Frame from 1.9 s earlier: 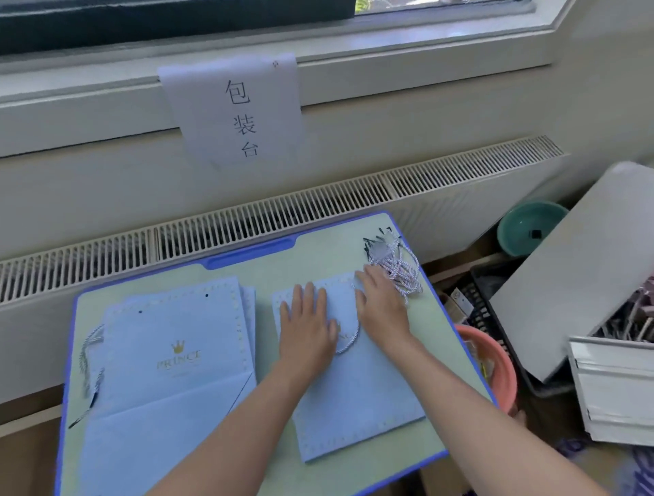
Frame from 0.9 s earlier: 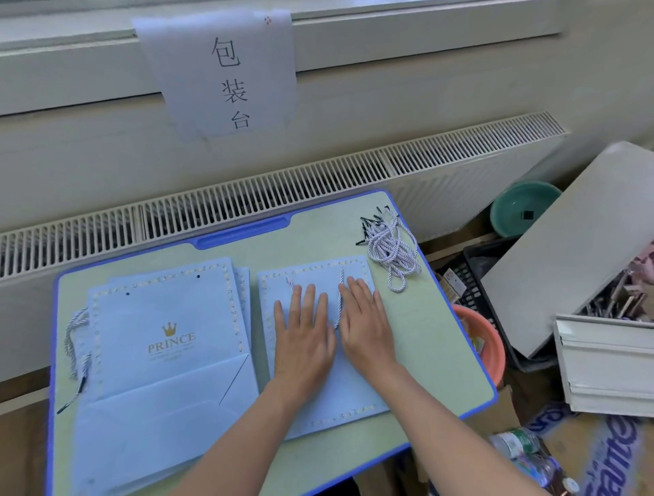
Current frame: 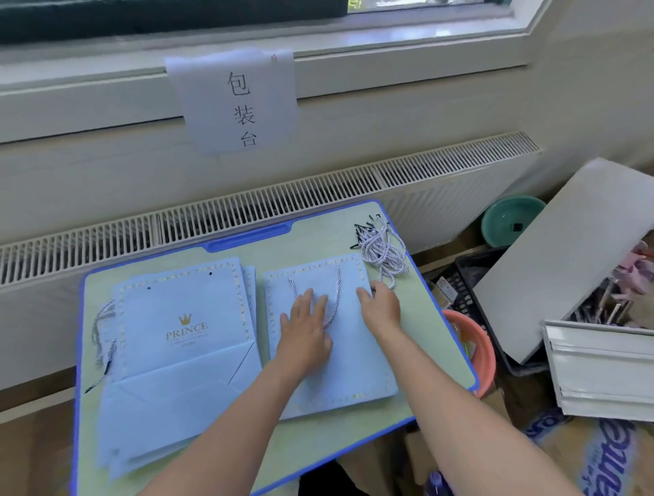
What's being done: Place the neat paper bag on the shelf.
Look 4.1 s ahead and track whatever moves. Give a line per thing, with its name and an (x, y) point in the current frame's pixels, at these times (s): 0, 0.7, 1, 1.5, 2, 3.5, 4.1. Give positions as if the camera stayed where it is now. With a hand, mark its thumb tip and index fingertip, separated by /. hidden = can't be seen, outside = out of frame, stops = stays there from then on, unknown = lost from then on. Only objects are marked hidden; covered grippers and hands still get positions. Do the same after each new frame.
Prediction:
light blue paper bag: (329, 337) (114, 299) outside outside hidden hidden hidden
left hand: (322, 330)/(322, 293) outside outside unknown
right hand: (360, 289)/(365, 292) (152, 216)/(147, 218) outside outside unknown

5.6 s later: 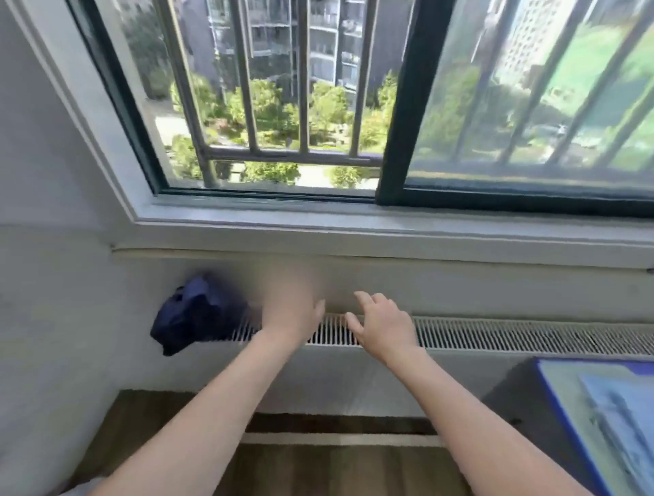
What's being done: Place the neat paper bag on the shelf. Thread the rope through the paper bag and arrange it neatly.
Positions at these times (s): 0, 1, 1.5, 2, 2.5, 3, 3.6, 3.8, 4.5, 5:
light blue paper bag: (628, 424) (628, 424) (628, 424) (628, 424) (631, 478) outside outside outside outside outside
left hand: (323, 298)/(306, 269) outside outside outside outside outside outside outside outside outside
right hand: (348, 311)/(356, 292) outside outside outside outside outside outside outside outside outside

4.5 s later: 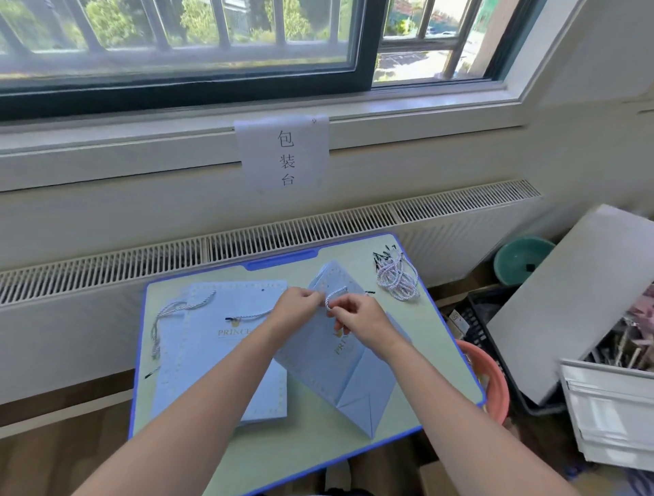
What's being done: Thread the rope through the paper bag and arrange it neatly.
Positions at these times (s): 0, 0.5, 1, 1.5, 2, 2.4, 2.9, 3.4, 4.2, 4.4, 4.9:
light blue paper bag: (342, 353) (341, 352) (336, 347) (334, 345) (321, 314) (324, 313) (340, 308) (346, 316) (332, 291) (331, 292) (326, 293)
white twisted rope handle: (335, 295) (334, 300) (343, 308) (340, 308) (324, 262) (338, 263) (334, 265) (335, 274) (332, 286) (331, 282) (326, 271)
left hand: (323, 296)/(326, 311) (327, 304)/(325, 311) (309, 296)/(309, 280) (306, 295)/(320, 276) (294, 270)/(318, 250) (313, 247)/(319, 251) (308, 274)/(314, 279) (314, 283)/(320, 289) (303, 258)/(307, 272) (311, 269)/(311, 266) (306, 273)/(308, 253)
right hand: (335, 311)/(329, 309) (338, 285)/(336, 294) (334, 278)/(327, 283) (334, 283)/(328, 283) (309, 266)/(313, 252) (326, 271)/(318, 253) (346, 267)/(339, 261) (333, 281)/(334, 276) (353, 315)/(350, 309) (352, 304)/(353, 306) (336, 281)/(332, 285)

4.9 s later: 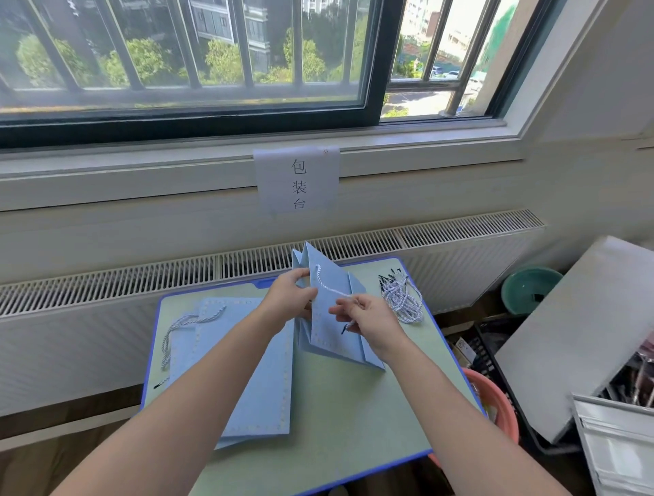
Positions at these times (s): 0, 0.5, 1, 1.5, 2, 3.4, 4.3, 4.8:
light blue paper bag: (332, 312) (329, 312) (324, 313) (323, 311) (323, 300) (358, 300) (335, 293) (320, 326)
white twisted rope handle: (332, 289) (341, 272) (337, 278) (327, 284) (322, 281) hidden hidden hidden
white twisted rope handle: (267, 311) (267, 311) (267, 311) (267, 311) (267, 311) (267, 311) (334, 361) (345, 292)
left hand: (313, 290)/(316, 272) (310, 294)/(312, 276) (307, 297)/(316, 284) (309, 296)/(320, 284) (312, 293)/(322, 286) (327, 263)/(333, 271) (314, 260)/(310, 269) (300, 275)/(302, 284)
right hand: (342, 299)/(337, 303) (352, 279)/(333, 314) (334, 308)/(328, 308) (328, 308)/(326, 308) (314, 300)/(322, 313) (384, 265)/(373, 271) (323, 303)/(331, 305) (387, 282)/(374, 279)

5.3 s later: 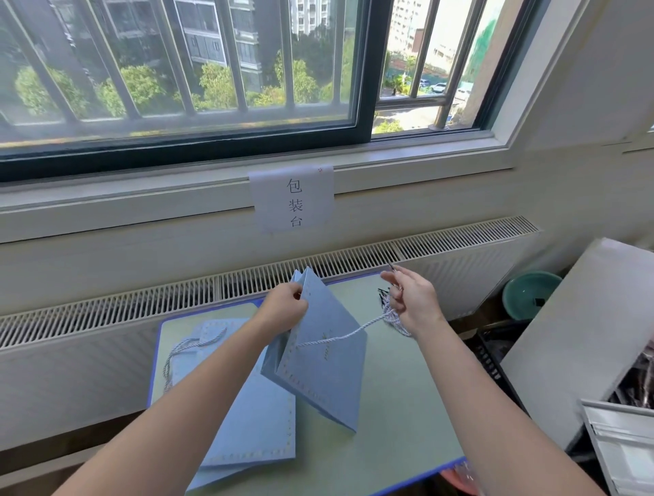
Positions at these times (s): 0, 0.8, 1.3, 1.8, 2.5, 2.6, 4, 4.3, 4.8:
light blue paper bag: (322, 350) (327, 348) (328, 345) (330, 345) (333, 346) (335, 348) (333, 320) (335, 324) (354, 338)
white twisted rope handle: (353, 332) (339, 341) (344, 340) (346, 343) (351, 339) (352, 341) (387, 309) (364, 341) (364, 341)
left hand: (299, 302)/(302, 308) (316, 297)/(331, 273) (322, 296)/(331, 270) (325, 297)/(335, 274) (310, 293)/(326, 272) (318, 288)/(332, 290) (300, 300)/(311, 283) (320, 299)/(325, 276) (340, 285)/(346, 298)
right hand: (396, 276)/(392, 269) (340, 290)/(337, 289) (344, 289)/(339, 288) (342, 289)/(336, 288) (319, 315)/(324, 291) (330, 311)/(331, 288) (404, 317)/(404, 316) (381, 301)/(379, 306) (371, 300)/(382, 312)

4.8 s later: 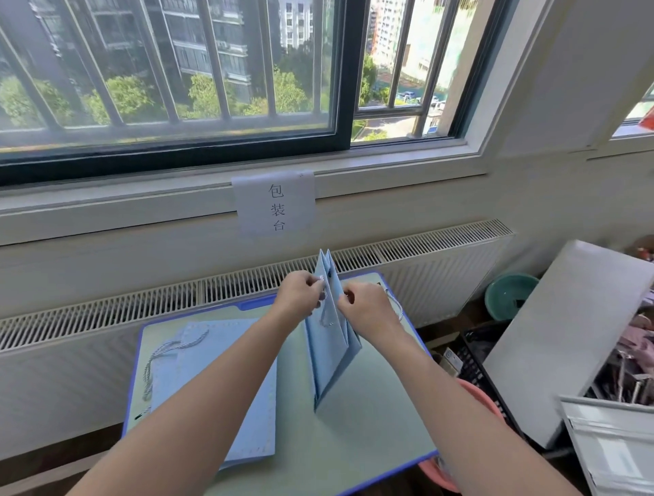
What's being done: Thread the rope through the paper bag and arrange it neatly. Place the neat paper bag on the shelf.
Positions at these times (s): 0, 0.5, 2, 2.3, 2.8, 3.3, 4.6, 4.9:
light blue paper bag: (330, 332) (351, 316) (337, 336) (342, 362) (340, 379) (334, 375) (278, 300) (122, 331)
left hand: (318, 283)/(323, 295) (315, 302)/(311, 300) (293, 287)/(297, 291) (290, 307)/(277, 292) (332, 356)/(325, 343) (330, 353)/(323, 341) (262, 311)/(231, 282) (106, 342)/(54, 325)
right hand: (347, 296)/(356, 306) (372, 284)/(378, 295) (365, 270)/(377, 266) (362, 308)/(365, 302) (344, 334)/(341, 325) (352, 368)/(349, 353) (296, 293)/(314, 268) (156, 311)/(177, 277)

